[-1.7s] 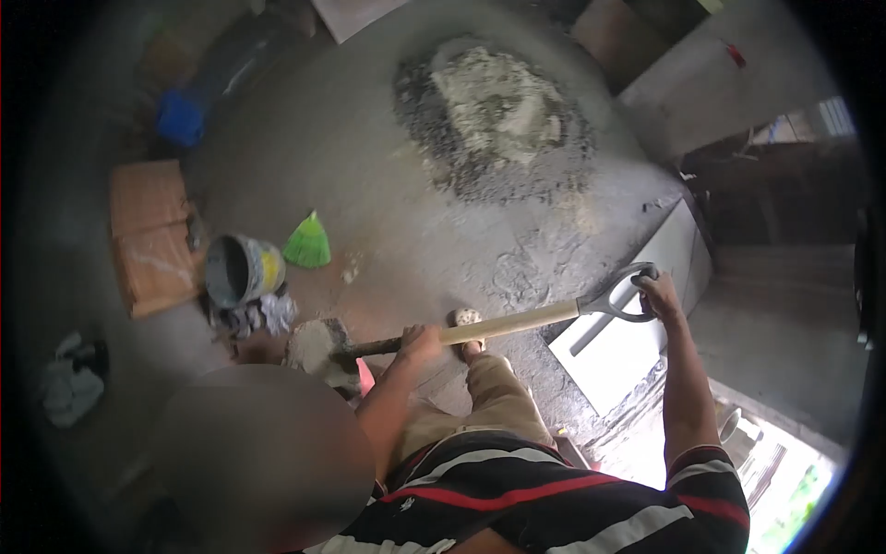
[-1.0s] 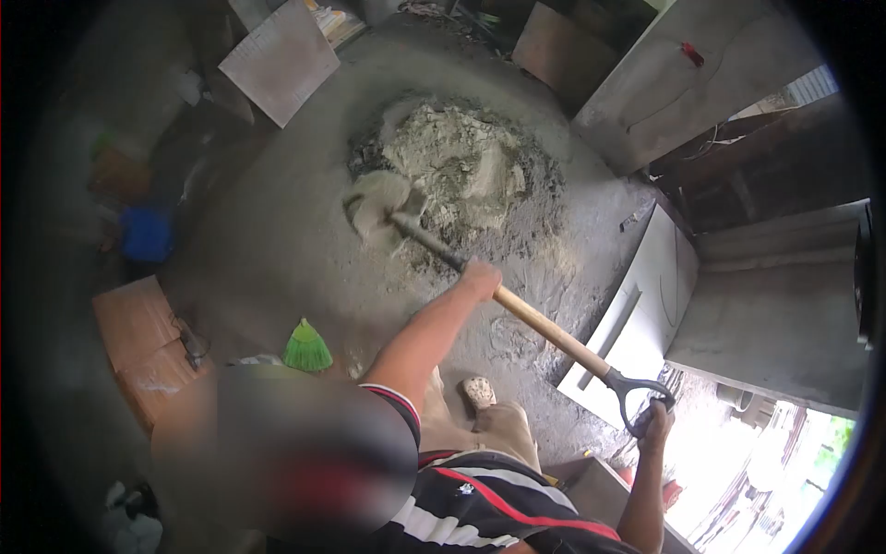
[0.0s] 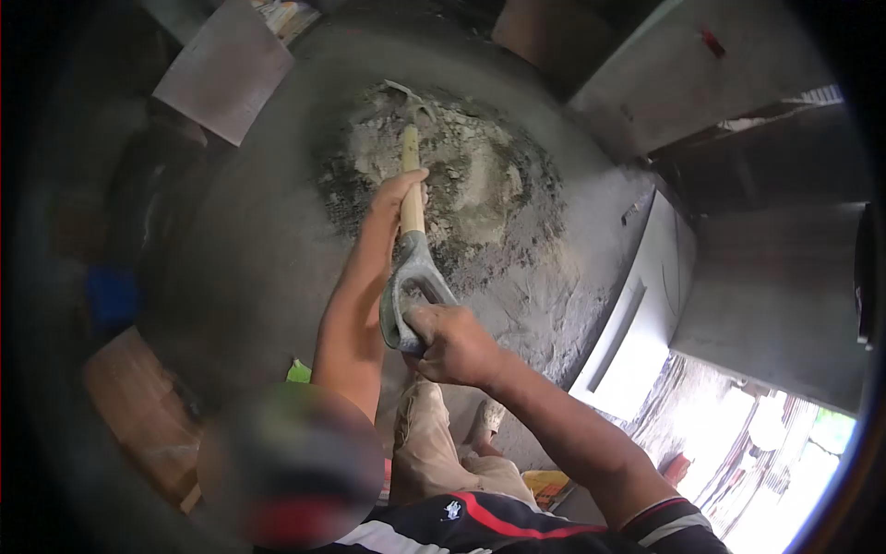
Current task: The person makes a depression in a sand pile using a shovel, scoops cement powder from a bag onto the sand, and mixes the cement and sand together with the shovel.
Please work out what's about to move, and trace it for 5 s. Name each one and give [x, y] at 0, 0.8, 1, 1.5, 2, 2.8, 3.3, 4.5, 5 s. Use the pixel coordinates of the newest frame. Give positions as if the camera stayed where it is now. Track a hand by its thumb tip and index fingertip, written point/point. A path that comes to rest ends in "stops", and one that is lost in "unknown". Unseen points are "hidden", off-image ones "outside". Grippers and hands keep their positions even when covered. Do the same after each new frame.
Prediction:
wooden-shafted shovel with D-grip: [413, 201] [420, 395] [489, 488] outside outside outside outside outside outside
left hand: [421, 167]/[423, 179] [447, 334]/[445, 337] [509, 422]/[506, 420] [524, 550]/[535, 523] outside outside outside [417, 529]/[410, 526] [398, 544]/[397, 542]
right hand: [413, 353]/[418, 335] outside outside outside unknown

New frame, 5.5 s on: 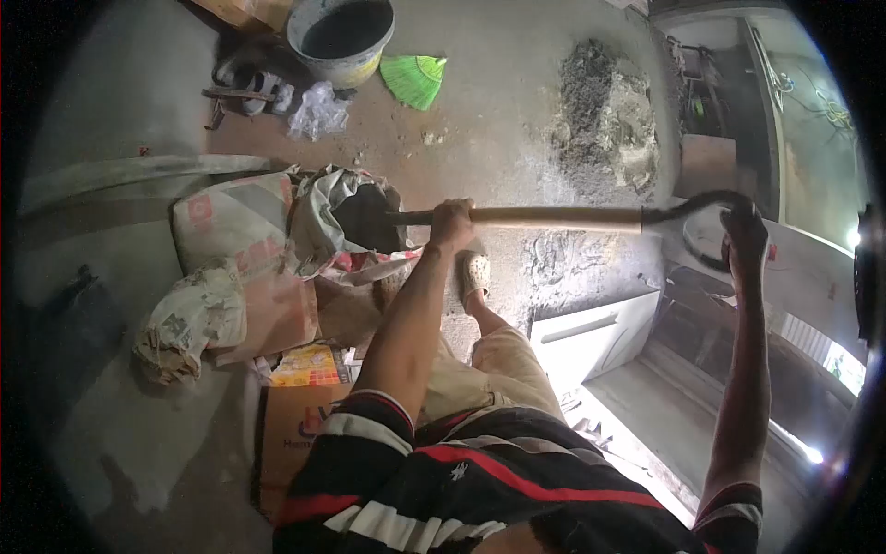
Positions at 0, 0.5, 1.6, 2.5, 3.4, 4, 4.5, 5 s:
wooden-shafted shovel with D-grip: [519, 217] [485, 223] [535, 232] [557, 284] [599, 286] [657, 287] [707, 241] [722, 193]
left hand: [467, 218]/[470, 214] [426, 225]/[428, 221] [459, 229]/[462, 224] [510, 276]/[510, 272] [566, 277]/[563, 274] [641, 272]/[637, 269] [697, 224]/[697, 225] [700, 181]/[706, 183]
right hand: [724, 212]/[729, 213] [707, 203]/[712, 202] [684, 221]/[687, 225] [680, 310]/[682, 310] [678, 317]/[679, 322] [686, 357]/[687, 361] [711, 347]/[710, 348] [736, 240]/[736, 237]

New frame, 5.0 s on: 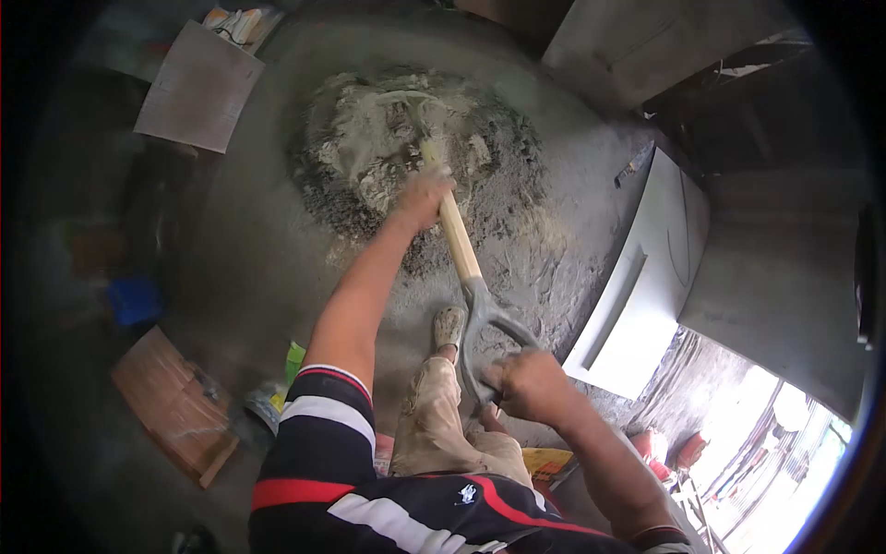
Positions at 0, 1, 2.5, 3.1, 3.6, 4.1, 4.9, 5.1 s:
wooden-shafted shovel with D-grip: [451, 219] [586, 479] outside outside outside outside outside outside
left hand: [442, 203]/[449, 186] [581, 407]/[587, 407] outside outside outside outside [338, 542]/[331, 543] [356, 519]/[354, 518]
right hand: [501, 390]/[497, 383] outside unknown

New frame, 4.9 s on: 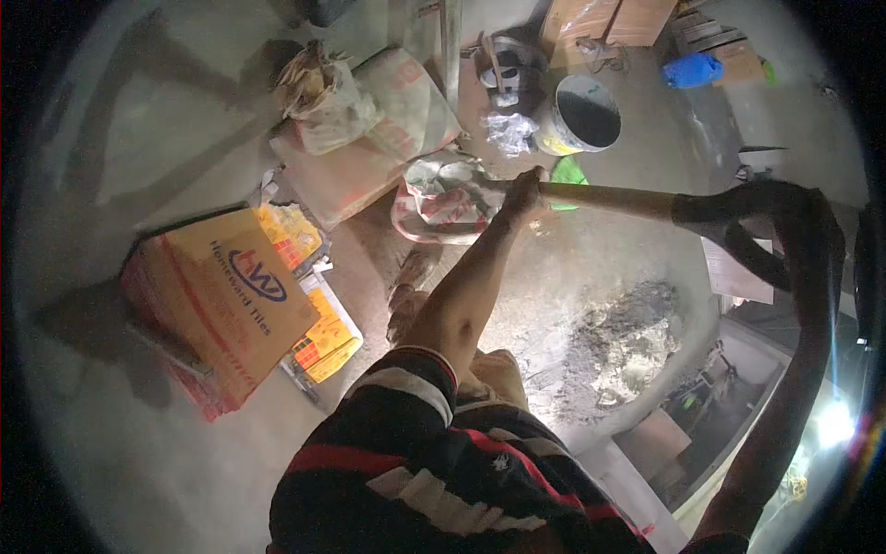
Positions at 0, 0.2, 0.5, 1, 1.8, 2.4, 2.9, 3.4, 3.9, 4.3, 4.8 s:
wooden-shafted shovel with D-grip: [588, 197] [581, 179] [581, 201] [572, 224] [569, 196] [567, 192] [575, 235] [568, 271] [538, 316] [575, 329] [578, 354]
left hand: [540, 196]/[539, 175] [491, 197]/[481, 182] [445, 186]/[442, 176] [398, 196]/[400, 186] [519, 193]/[522, 190] [514, 190]/[516, 187] [520, 224]/[521, 223] [515, 243]/[516, 242] [502, 277]/[502, 277] [544, 293]/[545, 292] [562, 322]/[560, 320]
right hand: [780, 227]/[784, 209] [761, 221]/[763, 214] [717, 284]/[720, 284] [738, 310]/[740, 314] [801, 249]/[803, 265] [782, 237]/[784, 249] [740, 287]/[743, 294] [702, 352]/[702, 355] [626, 420]/[624, 423] [651, 422]/[650, 427] [624, 443]/[623, 446]

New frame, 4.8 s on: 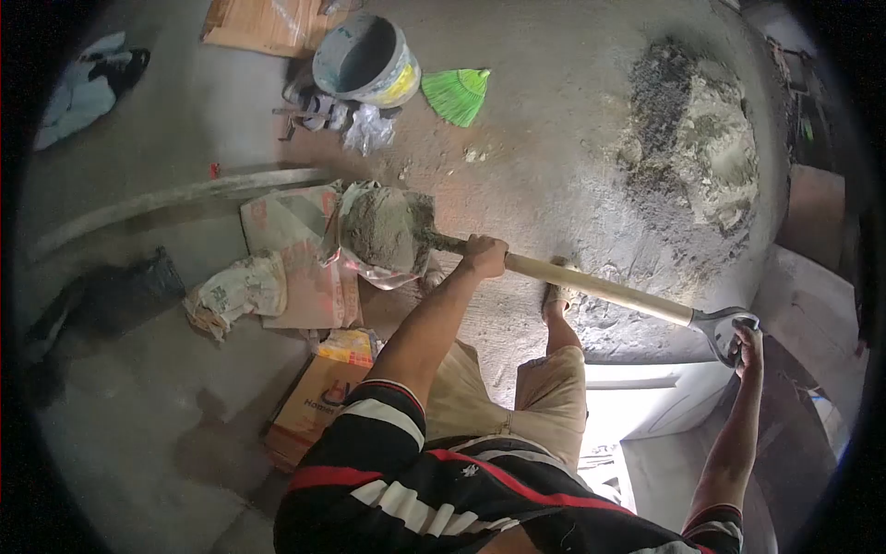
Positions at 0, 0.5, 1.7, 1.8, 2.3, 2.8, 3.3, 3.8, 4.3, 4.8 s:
wooden-shafted shovel with D-grip: [554, 274] [665, 329] [799, 129] [806, 123] [805, 155] [802, 261] [785, 337] [809, 340] [822, 317] [825, 267]
left hand: [499, 260]/[501, 257] [617, 288]/[616, 283] [782, 141]/[773, 141] [786, 138]/[778, 137] [809, 162]/[807, 165] [776, 243]/[766, 228] [758, 322]/[752, 320] [785, 329]/[782, 327] [804, 291]/[800, 290] [807, 258]/[800, 247]
right hand: [737, 321]/[740, 323] [738, 418]/[738, 425] [811, 171]/[818, 174] [820, 167]/[826, 169] unknown

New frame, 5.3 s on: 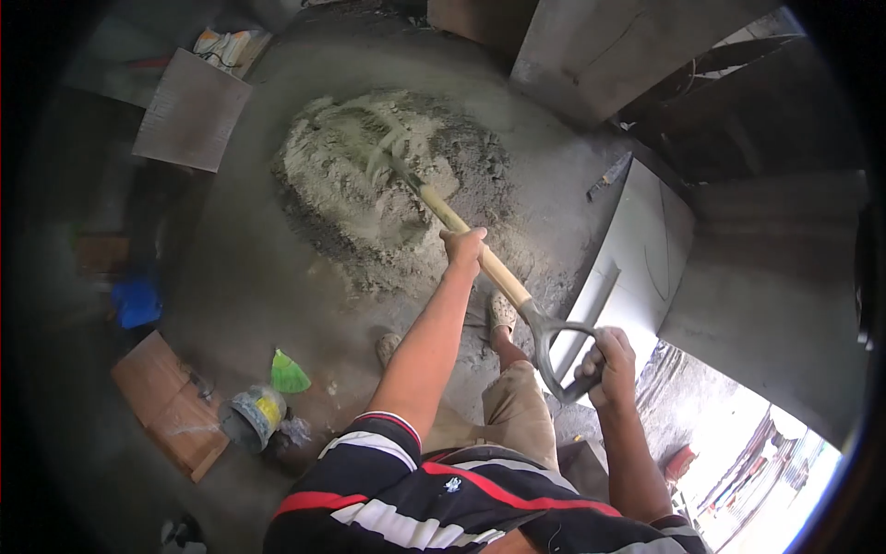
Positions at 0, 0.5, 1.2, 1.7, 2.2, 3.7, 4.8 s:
wooden-shafted shovel with D-grip: [471, 242] [525, 292] [502, 250] [532, 311] [580, 321] [390, 202] [99, 216]
left hand: [482, 232]/[460, 228] [528, 265]/[521, 268] [511, 232]/[494, 230] [539, 303]/[514, 293] [605, 333]/[599, 332] [414, 184]/[415, 189] [190, 391]/[194, 390]
right hand: [602, 330]/[599, 335] [663, 408]/[668, 408] [632, 379]/[627, 382] [636, 432]/[634, 435] [700, 459]/[694, 457] [504, 272]/[515, 267] [81, 190]/[87, 166]

